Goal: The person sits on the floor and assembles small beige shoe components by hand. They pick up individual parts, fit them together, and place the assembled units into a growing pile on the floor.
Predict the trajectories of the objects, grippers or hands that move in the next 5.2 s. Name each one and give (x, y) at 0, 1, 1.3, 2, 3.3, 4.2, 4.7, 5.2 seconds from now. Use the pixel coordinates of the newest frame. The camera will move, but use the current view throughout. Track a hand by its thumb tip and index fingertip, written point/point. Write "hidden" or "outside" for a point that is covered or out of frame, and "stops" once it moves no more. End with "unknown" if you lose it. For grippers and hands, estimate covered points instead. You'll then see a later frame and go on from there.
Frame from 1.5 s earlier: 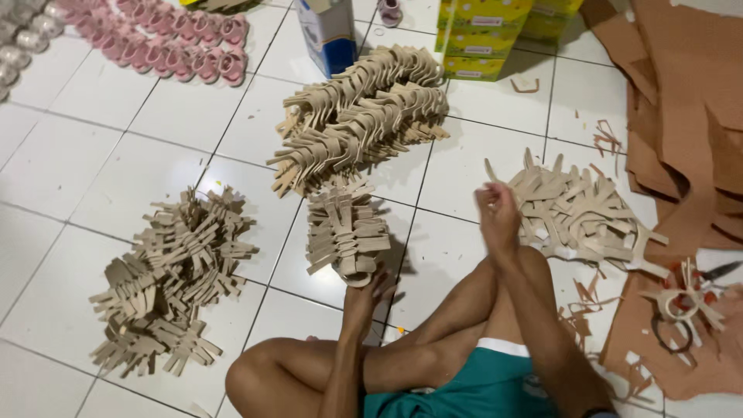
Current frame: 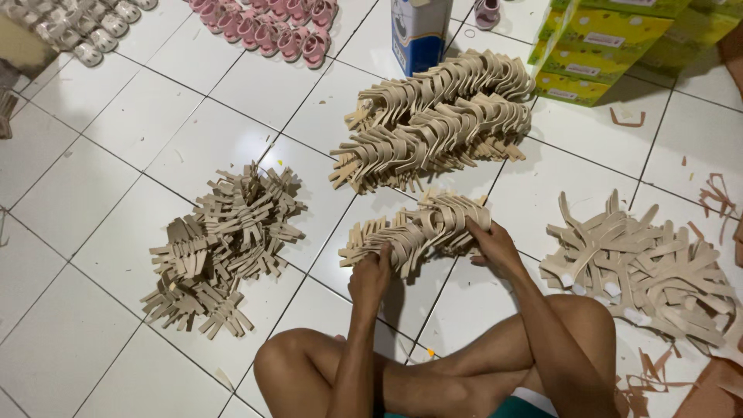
short stack of nested beige sandal uppers: (418, 230) (423, 234) (425, 228) (409, 222) (415, 218) (418, 219) (432, 214) (428, 217)
beige heel strap: hidden hidden hidden hidden (419, 306) (474, 238) (476, 247) (483, 299)
left hand: (389, 243)/(383, 264) (402, 260)/(392, 256) (395, 252)/(390, 245) (395, 247)/(387, 244) (385, 289)/(384, 281) (395, 231)/(384, 230) (398, 231)/(391, 236) (278, 223)/(265, 215)
right hand: (467, 216)/(468, 223) (415, 236)/(417, 227) (417, 230)/(421, 225) (451, 216)/(459, 197) (414, 315)/(409, 293) (468, 235)/(468, 229) (467, 242)/(468, 237) (438, 304)/(438, 296)

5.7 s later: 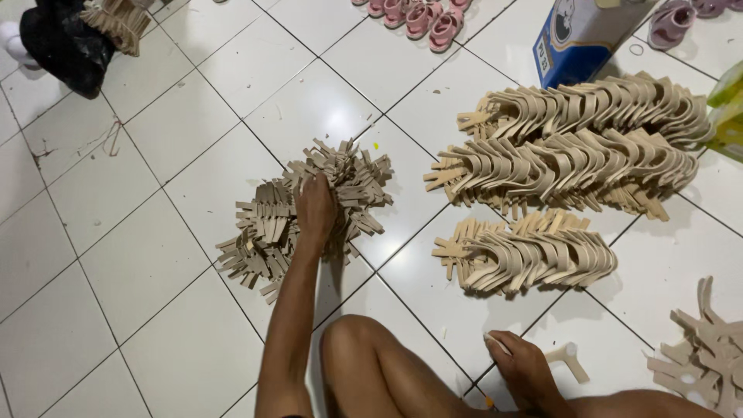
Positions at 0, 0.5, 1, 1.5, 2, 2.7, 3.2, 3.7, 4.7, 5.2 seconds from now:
beige heel strap: (557, 356) (528, 348) (525, 362) (534, 366) (527, 363) (488, 338) (457, 301) (460, 319) (468, 341) (471, 350)
beige woven sandal upper: (318, 176) (462, 346) (466, 382) (464, 378) (461, 369) (479, 377) (478, 366) (470, 365) (469, 321) (479, 304)
left hand: (328, 186)/(326, 180) (459, 322)/(462, 301) (470, 358)/(476, 352) (468, 354)/(470, 344) (458, 337)/(464, 326) (478, 359)/(485, 336) (442, 306)/(452, 308) (458, 326)/(453, 304) (476, 347)/(467, 334) (458, 332)/(453, 321)
right hand: (491, 343)/(491, 336) (502, 329)/(494, 327) (474, 357)/(474, 357) (477, 364)/(479, 353) (471, 353)/(469, 333) (495, 347)/(486, 335) (495, 335)/(493, 329) (480, 337)/(480, 334) (479, 348)/(486, 321) (483, 339)/(484, 320)

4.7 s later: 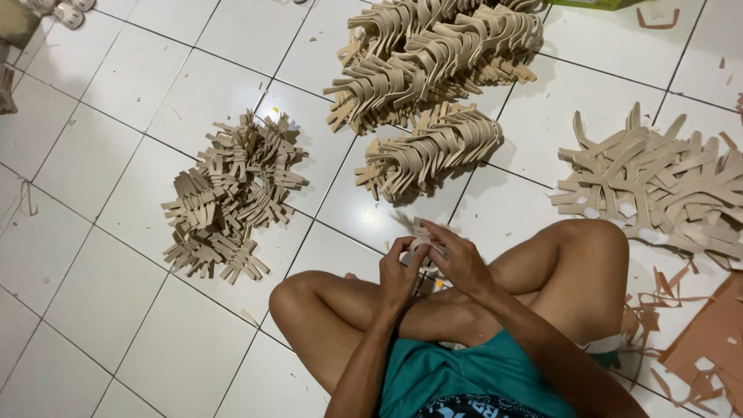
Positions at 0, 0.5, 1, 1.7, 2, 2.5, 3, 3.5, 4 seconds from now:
beige heel strap: (418, 246) (425, 254) (341, 199) (390, 161) hidden hidden hidden hidden hidden
beige woven sandal upper: (413, 230) (418, 213) (323, 192) (382, 151) hidden hidden hidden hidden hidden
beige heel strap: hidden hidden hidden hidden (632, 187) (555, 190) (448, 231) (449, 241) (471, 250)
left hand: (424, 248)/(417, 241) (408, 243)/(404, 237) (344, 196)/(348, 196) (389, 157)/(386, 162) (348, 173)/(345, 181) (387, 239)/(388, 236) (417, 234)/(412, 226) (372, 209)/(366, 206) (272, 197)/(265, 186)
right hand: (429, 248)/(427, 224) (432, 240)/(428, 225) (427, 238)/(421, 230) (471, 204)/(474, 190) (606, 174)/(645, 173) (535, 193)/(539, 176) (419, 242)/(420, 225) (437, 238)/(437, 233) (432, 251)/(432, 247)

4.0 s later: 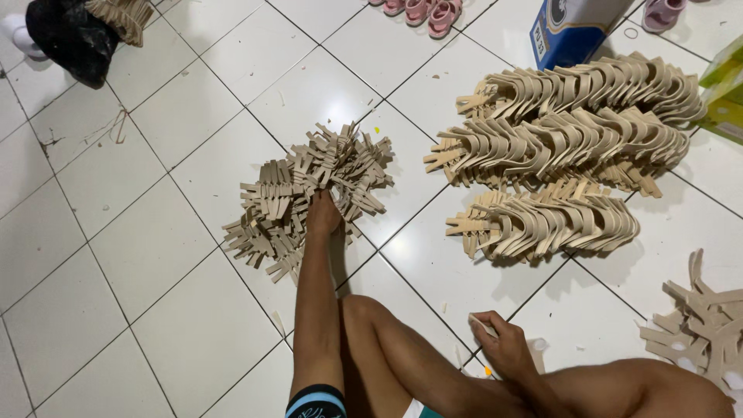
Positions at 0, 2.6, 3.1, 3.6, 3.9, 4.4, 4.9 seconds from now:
beige heel strap: (517, 340) hidden hidden hidden (466, 297) (468, 303) (477, 290)
beige woven sandal upper: (325, 190) hidden hidden (488, 320) (488, 341) (482, 337) (470, 288)

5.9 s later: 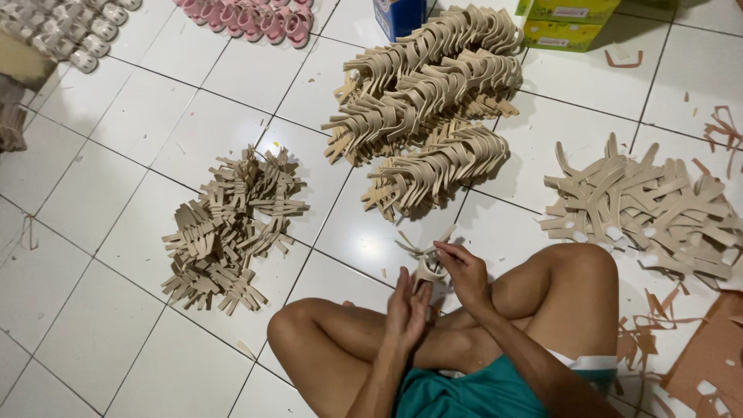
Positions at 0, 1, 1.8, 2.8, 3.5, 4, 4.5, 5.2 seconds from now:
beige heel strap: (428, 272) (381, 189) hidden hidden hidden hidden hidden hidden
beige woven sandal upper: (425, 248) (366, 195) hidden hidden hidden hidden hidden hidden
beige heel strap: hidden hidden (596, 194) (449, 259) (480, 267) (473, 256) (464, 260) (469, 268)
beige woven sandal upper: hidden hidden hidden hidden (282, 195) (314, 206) (424, 287) (430, 299)
beige woven sandal upper: hidden hidden hidden hidden hidden (348, 229) (335, 204) (335, 204)
left hand: (404, 270)/(419, 266) (383, 185)/(382, 198) (370, 269)/(372, 265) (417, 258)/(409, 250) (292, 199)/(283, 194) (320, 226)/(316, 209) (407, 265)/(407, 249) (419, 276)/(423, 269)
right hand: (438, 256)/(434, 245) (411, 265)/(407, 261) (572, 192)/(606, 188) (419, 268)/(420, 256) (436, 274)/(435, 268) (426, 259)/(426, 248) (431, 257)/(428, 254) (430, 275)/(427, 274)

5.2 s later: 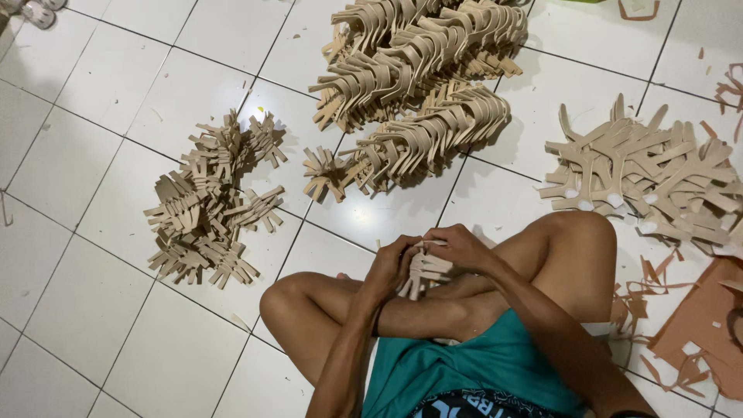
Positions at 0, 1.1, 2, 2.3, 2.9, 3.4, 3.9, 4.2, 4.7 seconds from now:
beige heel strap: (464, 238) (461, 238) (403, 236) (420, 240) (426, 231) (412, 235) (424, 231) (427, 246) (459, 215)
beige woven sandal upper: (425, 269) (420, 273) (419, 263) (435, 273) (441, 261) (437, 264) (431, 209) (422, 213) (444, 208)
left hand: (415, 246)/(418, 239) (415, 249)/(416, 241) (395, 230)/(388, 231) (421, 250)/(424, 240) (398, 228)/(397, 214) (420, 242)/(414, 219) (424, 244)/(399, 228) (427, 243)/(422, 234) (338, 181)/(317, 165)
right hand: (425, 245)/(423, 244) (425, 254)/(431, 245) (420, 243)/(418, 237) (431, 244)/(422, 239) (433, 230)/(430, 226) (428, 235)/(428, 232) (436, 231)/(432, 212) (431, 243)/(428, 222) (451, 226)/(457, 207)

